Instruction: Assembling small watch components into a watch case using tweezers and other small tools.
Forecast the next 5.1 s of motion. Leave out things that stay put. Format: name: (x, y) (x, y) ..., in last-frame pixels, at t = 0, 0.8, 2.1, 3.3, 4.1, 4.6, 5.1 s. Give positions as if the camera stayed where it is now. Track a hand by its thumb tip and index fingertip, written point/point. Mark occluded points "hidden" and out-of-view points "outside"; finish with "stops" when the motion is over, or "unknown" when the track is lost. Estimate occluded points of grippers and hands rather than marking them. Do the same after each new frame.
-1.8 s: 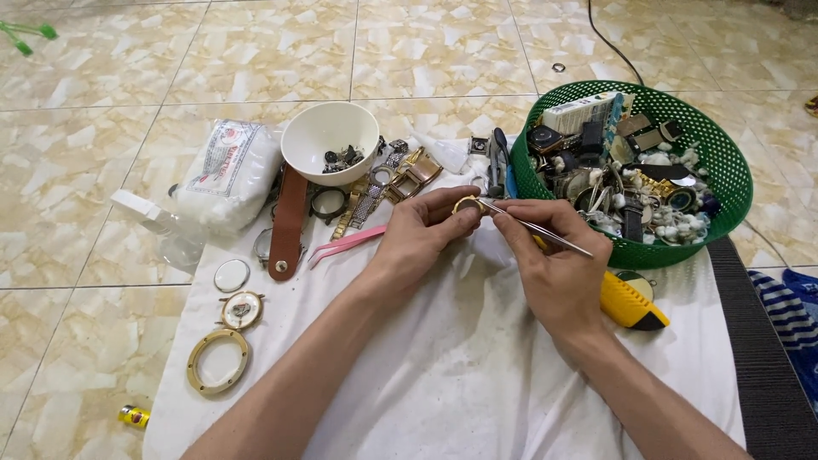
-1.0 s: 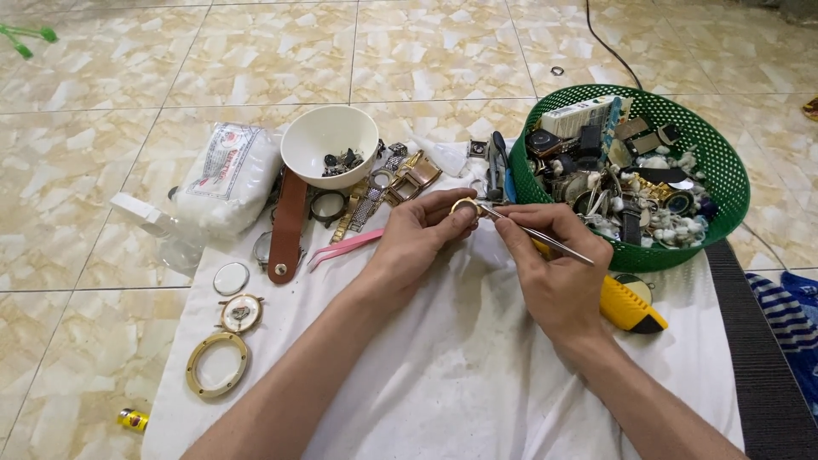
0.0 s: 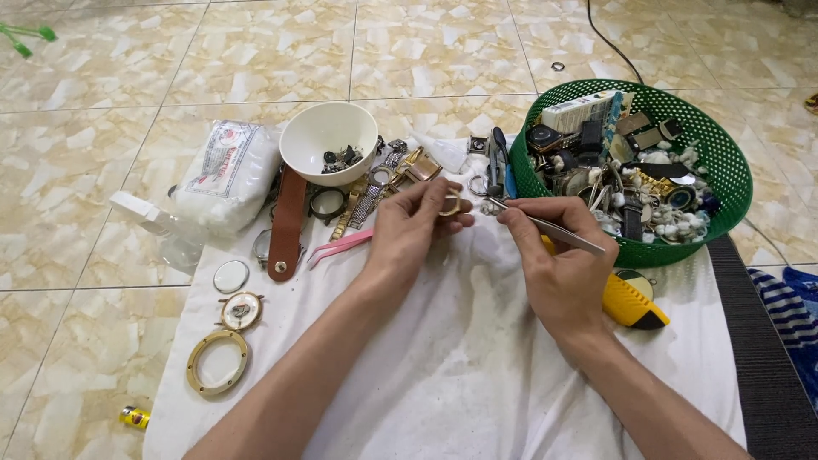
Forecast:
small gold watch case: (449, 202) (449, 200) (464, 204) (470, 216) stops
silver metal tweezers: (547, 226) (544, 229) (546, 228) (535, 226) (528, 220) stops
left hand: (441, 177)/(458, 186) (467, 218)/(461, 175) (489, 229)/(470, 188) (489, 238)/(480, 193) stops
right hand: (509, 210)/(519, 213) (506, 211)/(515, 211) (505, 214)/(512, 212) (498, 219)/(501, 217) (494, 209)/(496, 217) stops

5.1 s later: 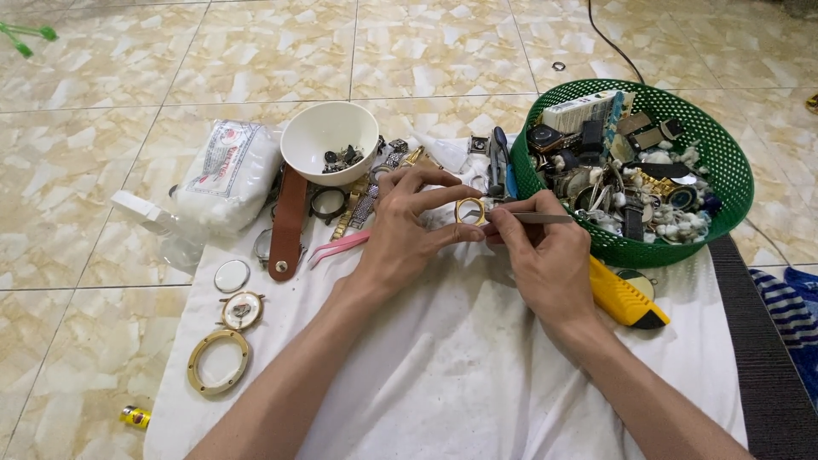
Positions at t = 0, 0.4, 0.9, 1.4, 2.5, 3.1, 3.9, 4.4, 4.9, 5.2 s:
small gold watch case: (469, 212) (469, 212) (468, 213) (468, 213) (463, 205) (454, 197) (467, 214) (463, 214) (467, 219) (469, 220)
left hand: (487, 233)/(480, 192) (487, 234)/(479, 194) (485, 233)/(477, 193) (486, 233)/(478, 194) (483, 227)/(472, 191) (477, 214)/(462, 181) (486, 237)/(472, 197) (483, 237)/(466, 199) (482, 235)/(472, 203) (482, 235)/(473, 205)

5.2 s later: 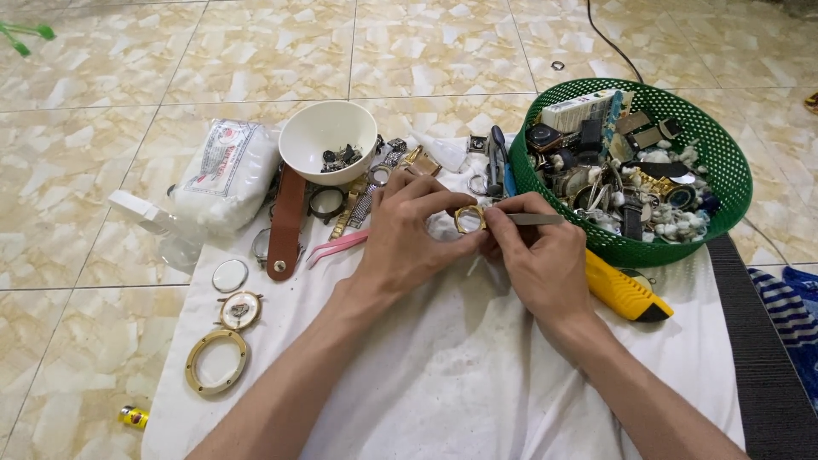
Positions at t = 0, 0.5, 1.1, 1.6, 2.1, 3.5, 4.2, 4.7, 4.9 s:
small gold watch case: (469, 220) (468, 216) (466, 217) (467, 215) (467, 215) (450, 196) (437, 163) (421, 157) (420, 157)
left hand: (482, 234)/(473, 205) (489, 229)/(472, 200) (486, 229)/(469, 201) (484, 227)/(471, 200) (479, 226)/(470, 198) (475, 211)/(452, 180) (464, 175)/(438, 151) (445, 162)/(428, 140) (440, 165)/(421, 143)
right hand: (491, 211)/(487, 221) (489, 216)/(484, 216) (492, 212)/(487, 215) (492, 222)/(499, 214) (493, 224)/(487, 211) (487, 226)/(490, 212) stops

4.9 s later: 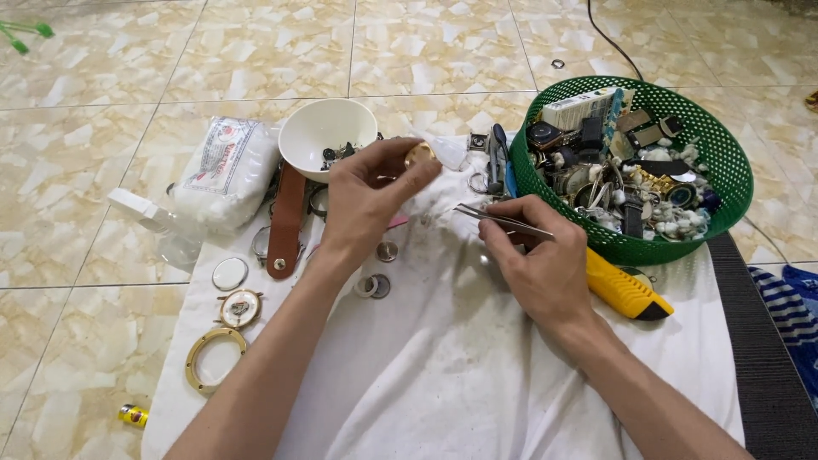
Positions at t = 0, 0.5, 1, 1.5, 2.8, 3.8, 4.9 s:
small gold watch case: (421, 156) (463, 213) (459, 212) (457, 214) (457, 214) (456, 214) (453, 229)
left hand: (441, 164)/(422, 143) (485, 229)/(465, 197) (485, 231)/(462, 199) (483, 233)/(459, 202) (485, 234)/(458, 202) (483, 234)/(457, 203) (464, 249)/(453, 219)
right hand: (485, 228)/(486, 214) (482, 227)/(492, 223) (484, 228)/(493, 224) (484, 228)/(491, 225) (482, 230)/(488, 224) (488, 223)/(490, 222) (500, 215)/(504, 216)

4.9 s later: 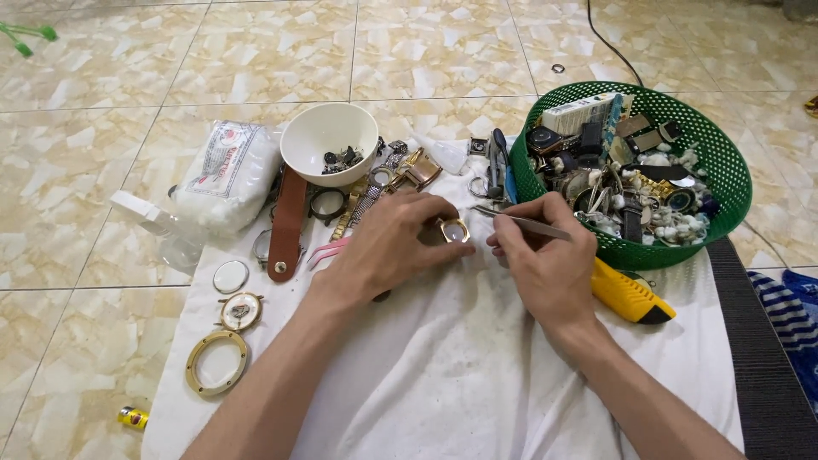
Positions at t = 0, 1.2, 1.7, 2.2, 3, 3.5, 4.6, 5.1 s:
small gold watch case: (454, 231) (450, 218) (451, 217) (468, 236) (470, 241) (468, 237) (475, 237) (474, 239)
silver metal tweezers: (520, 222) (500, 235) (510, 224) (510, 219) (511, 217) (510, 218) (502, 220) (500, 221)
round silver watch part with white ring: (382, 295) (382, 295) (382, 295) (382, 295) (375, 286) (369, 284) hidden (371, 255)
left hand: (465, 251)/(454, 221) (465, 231)/(456, 205) (459, 233)/(457, 204) (426, 252)/(445, 215) (383, 302)/(389, 262) (381, 298)/(383, 280) (393, 264)/(390, 233) (382, 276)/(385, 247)
right hand: (500, 217)/(504, 218) (480, 219)/(465, 220) (477, 234)/(470, 218) (477, 229)/(479, 223) (479, 233)/(475, 224) (475, 234)/(473, 226) (468, 247)/(467, 221) (467, 247)/(466, 223)

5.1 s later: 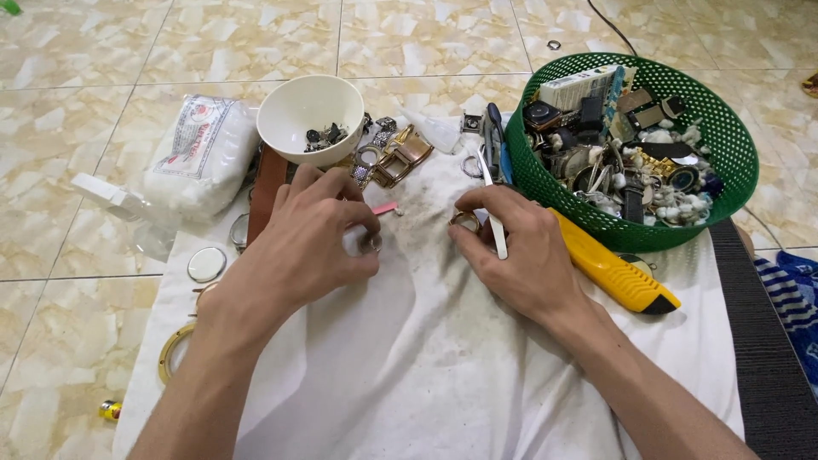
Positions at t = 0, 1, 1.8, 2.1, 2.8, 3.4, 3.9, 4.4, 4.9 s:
silver metal tweezers: (492, 204) (496, 202) (489, 207) (512, 196) (530, 217) (529, 226) (521, 224) stops
round silver watch part with white ring: (357, 240) (338, 245) (323, 259) stops
small round watch dial: (372, 240) hidden (348, 243) stops
left hand: (369, 262)/(372, 232) (353, 268)/(356, 226) (442, 206)/(460, 203) (443, 196)/(463, 180) (439, 196)/(419, 142) (448, 209)/(423, 140) (446, 212)/(421, 135) (445, 216)/(419, 135) (445, 226)/(418, 138)
right hand: (458, 231)/(457, 206) (464, 231)/(458, 206) (470, 229)/(459, 205) (479, 210)/(474, 192) (496, 196)/(481, 175) (487, 199)/(494, 202) stops

